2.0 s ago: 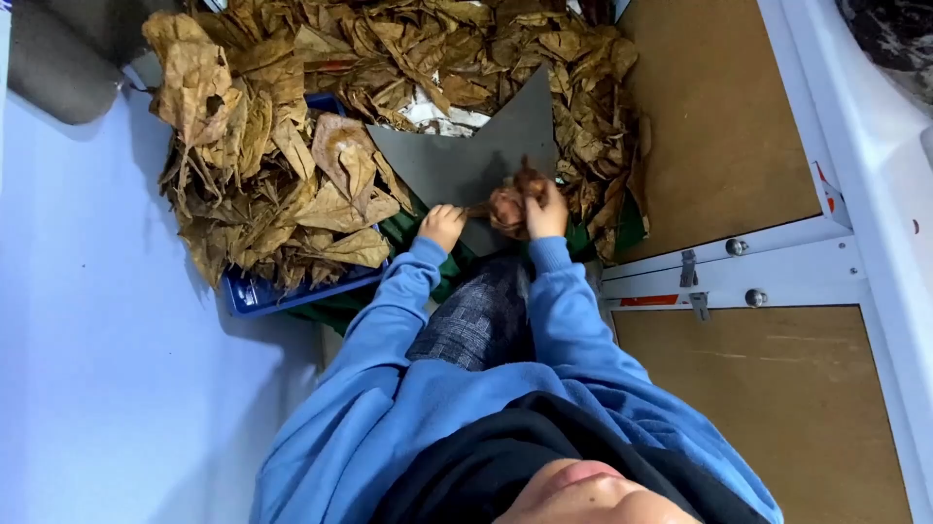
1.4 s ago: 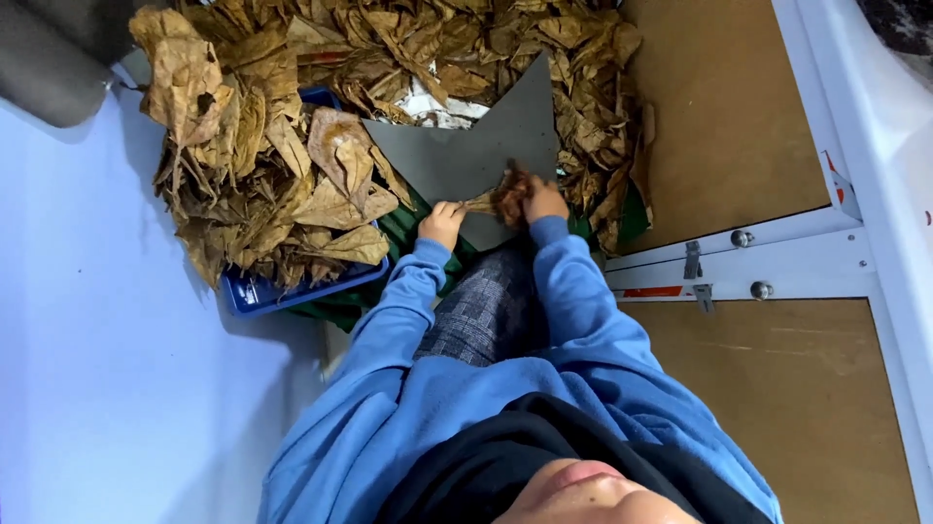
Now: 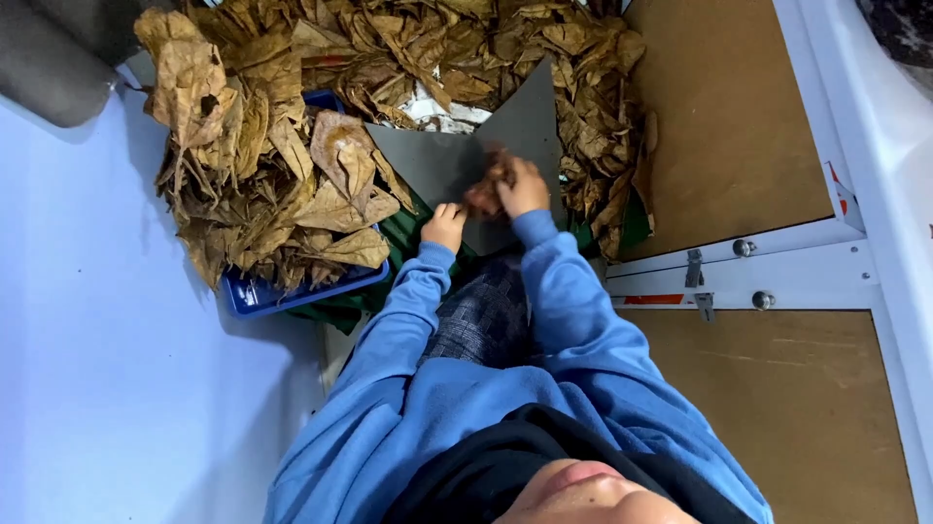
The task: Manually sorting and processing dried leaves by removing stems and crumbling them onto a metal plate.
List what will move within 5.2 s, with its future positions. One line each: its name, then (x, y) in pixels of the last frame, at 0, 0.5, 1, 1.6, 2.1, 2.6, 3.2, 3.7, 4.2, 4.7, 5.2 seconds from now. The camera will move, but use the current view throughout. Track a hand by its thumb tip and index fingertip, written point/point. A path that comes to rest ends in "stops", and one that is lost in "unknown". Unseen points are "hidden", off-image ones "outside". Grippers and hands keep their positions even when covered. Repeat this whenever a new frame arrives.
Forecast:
crumpled reddish-brown rag: (488, 189) (526, 208) (474, 205) (523, 209) (506, 206) (510, 210) (504, 223) (503, 226) (508, 225) (548, 196) (478, 203)
yellowish dried leaf: (474, 207) (504, 189) (515, 174) (452, 156) (252, 98) (323, 122) stops
tan dried leaf: hidden hidden hidden hidden hidden hidden hidden hidden (452, 38) (502, 175) (506, 175)
left hand: (460, 215)/(466, 210) (463, 215)/(468, 209) (453, 220)/(456, 210) (440, 202)/(441, 192) (284, 174)/(274, 161) (477, 88)/(479, 65) (503, 50)/(506, 40) (501, 55)/(503, 57) (457, 87)/(465, 78) (465, 196)/(474, 189) (459, 211)/(459, 206)
right hand: (497, 180)/(507, 158) (536, 202)/(548, 189) (481, 196)/(484, 173) (538, 201)/(556, 188) (518, 200)/(535, 184) (520, 210)/(535, 191) (516, 226)/(528, 205) (514, 232)/(527, 210) (516, 226)/(532, 209) (565, 187)/(585, 182) (486, 202)/(493, 180)

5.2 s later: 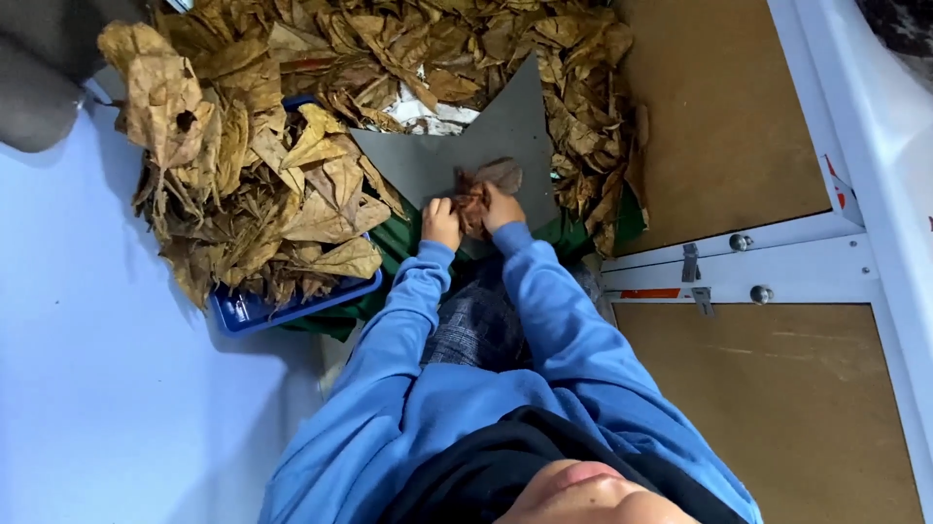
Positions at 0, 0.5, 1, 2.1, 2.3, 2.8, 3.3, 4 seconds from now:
crumpled reddish-brown rag: (471, 205) (514, 180) (483, 200) (519, 192) (548, 185) (473, 203) (518, 192) (488, 198)
tan dried leaf: (497, 176) (483, 185) (496, 172) (489, 173) (493, 169) (485, 182) (484, 194) (467, 201)
left hand: (452, 214)/(452, 209) (458, 209)/(466, 204) (459, 205)/(463, 201) (457, 197)/(462, 195) (465, 192)/(467, 189) (449, 209)/(450, 198) stops
right hand: (479, 203)/(485, 181) (533, 166)/(547, 152) (490, 199)/(499, 178) (535, 188)/(552, 174) (567, 173)/(589, 166) (490, 193)/(498, 174) (528, 195)/(542, 179) (501, 202)/(510, 182)

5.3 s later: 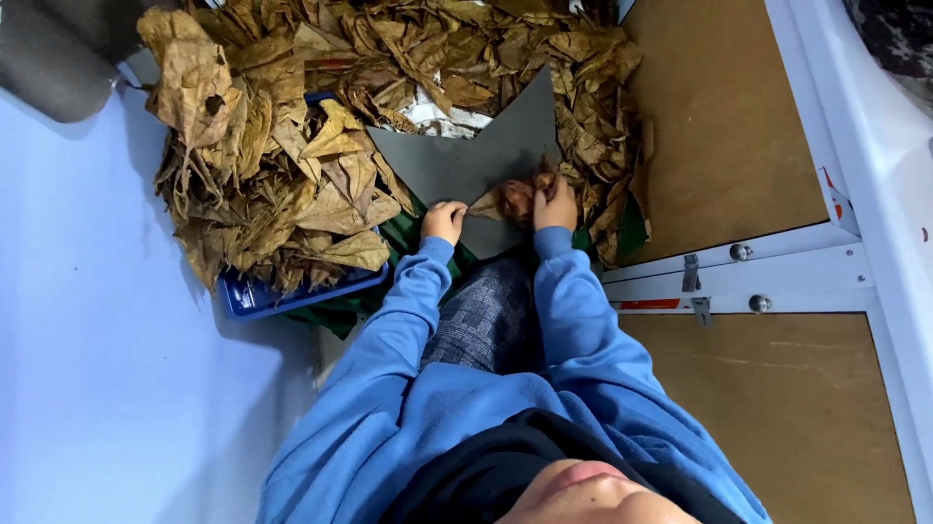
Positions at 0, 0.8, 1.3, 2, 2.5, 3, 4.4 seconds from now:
crumpled reddish-brown rag: (523, 198) (528, 206) (485, 217) (524, 206) (523, 208) (523, 207) (522, 222)
tan dried leaf: (493, 202) (493, 198) (505, 192) (312, 153) (282, 135) (312, 151) (312, 151)
left hand: (463, 211)/(466, 207) (462, 210)/(465, 206) (461, 209)/(464, 205) (343, 143)/(349, 133) (246, 172)/(243, 163) (396, 134)/(398, 114) (439, 59)/(436, 52)
right hand: (540, 191)/(559, 176) (539, 206)/(556, 188) (495, 214)/(505, 194) (537, 204)/(555, 192) (536, 204)/(555, 190) (535, 209)/(551, 190) (536, 224)/(552, 204)

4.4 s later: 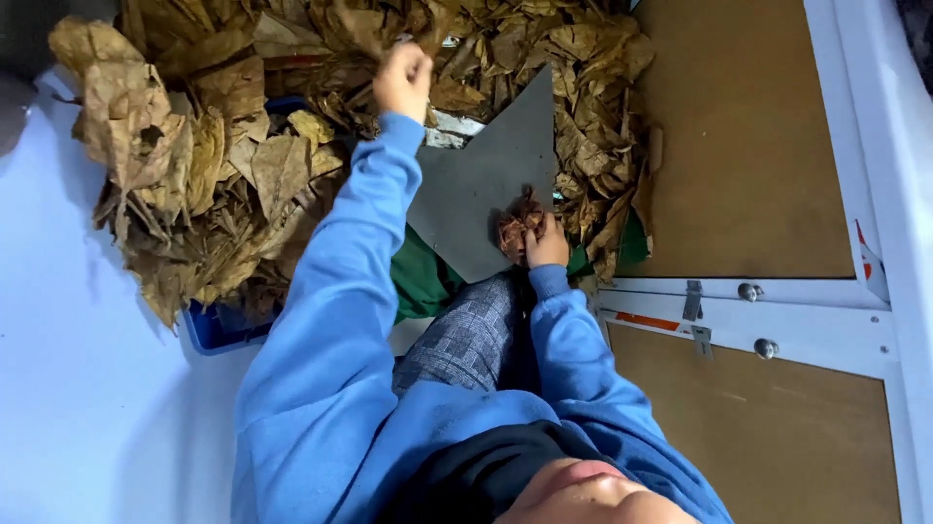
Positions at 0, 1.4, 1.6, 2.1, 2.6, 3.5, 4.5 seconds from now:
crumpled reddish-brown rag: (516, 230) (494, 213) (472, 229) (516, 212) (476, 207) (545, 183) (528, 202)
oval orange-brown dried leaf: (362, 29) (478, 202) (496, 193) (483, 203) stops
left hand: (426, 59)/(422, 52) (459, 212)/(470, 195) (451, 229)/(453, 205) (456, 218)/(458, 217) (453, 219)/(453, 214) (457, 219)/(464, 217) (457, 219)/(462, 216)
right hand: (531, 232)/(549, 211) (507, 205)/(523, 189) (476, 221)/(486, 197) (530, 216)/(542, 193) (481, 215)/(479, 185) (536, 202)/(558, 175) (536, 213)/(552, 190)

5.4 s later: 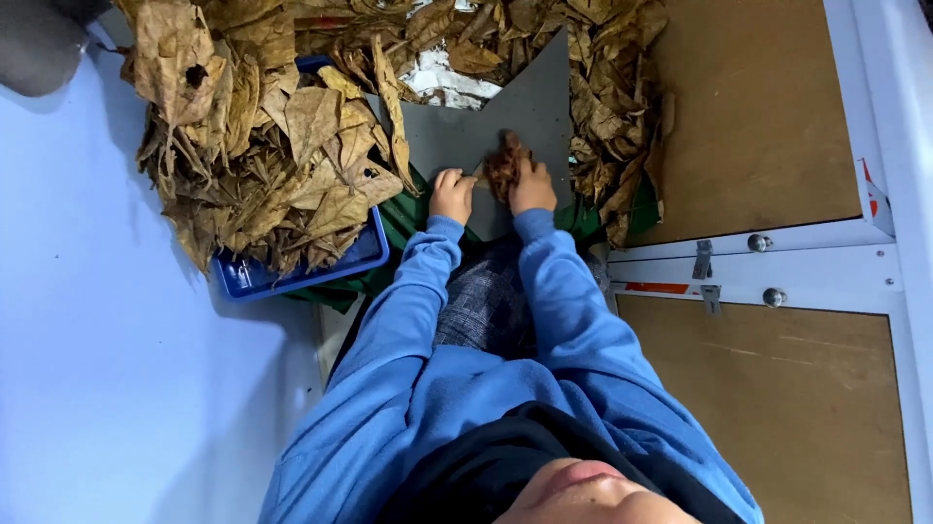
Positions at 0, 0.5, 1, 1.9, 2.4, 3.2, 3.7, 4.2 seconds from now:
crumpled reddish-brown rag: (504, 170) (571, 168) (558, 143) (511, 164) (511, 151) (539, 170) (479, 188) (538, 177)
oval orange-brown dried leaf: (481, 176) (505, 167) (501, 154) (486, 169) (483, 176) (494, 180) (507, 175) (494, 181)
left hand: (469, 184)/(474, 182) (478, 178)/(472, 176) (469, 163)/(467, 169) (465, 177)/(461, 180) (463, 180)/(463, 177) stops
right hand: (513, 184)/(525, 159) (575, 176)/(598, 156) (560, 154)/(585, 124) (520, 176)/(532, 157) (515, 158)/(534, 131) (544, 175)/(564, 163) (483, 192)/(497, 169) (545, 179)/(557, 166)

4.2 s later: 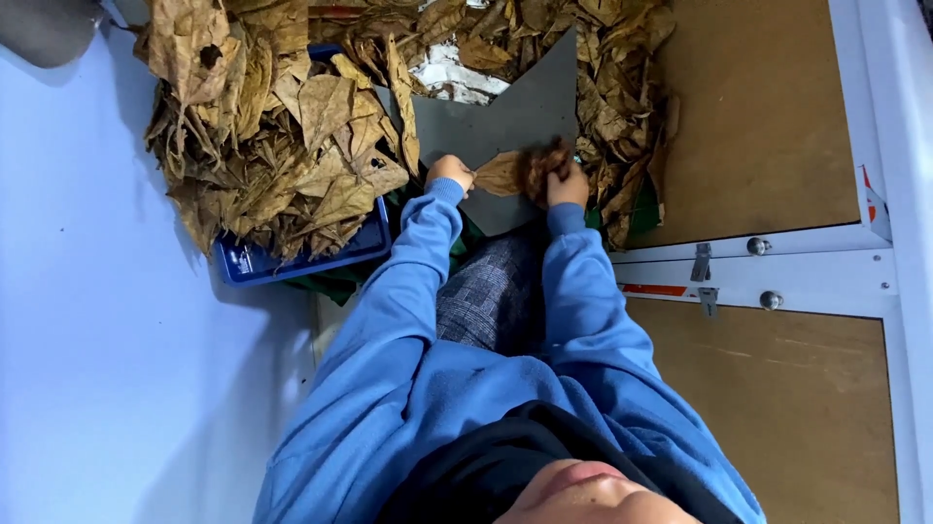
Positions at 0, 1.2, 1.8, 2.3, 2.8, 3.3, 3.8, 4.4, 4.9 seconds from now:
oval orange-brown dried leaf: (501, 173) (497, 177) (291, 123) stops
small grey-brown dried leaf: hidden hidden hidden hidden hidden hidden hidden (507, 96) (503, 147)
left hand: (470, 176)/(469, 178) (468, 176)/(467, 175) (259, 158)/(254, 158) (301, 151)/(294, 149) (499, 39)/(505, 12) outside unknown
right hand: (553, 173)/(566, 160) (540, 184)/(560, 168) (542, 177)/(563, 162) (541, 178)/(562, 161) (536, 189)/(552, 164) (540, 193)/(555, 163) (539, 194)/(555, 171) (549, 185)/(571, 169) (558, 186)/(580, 170)

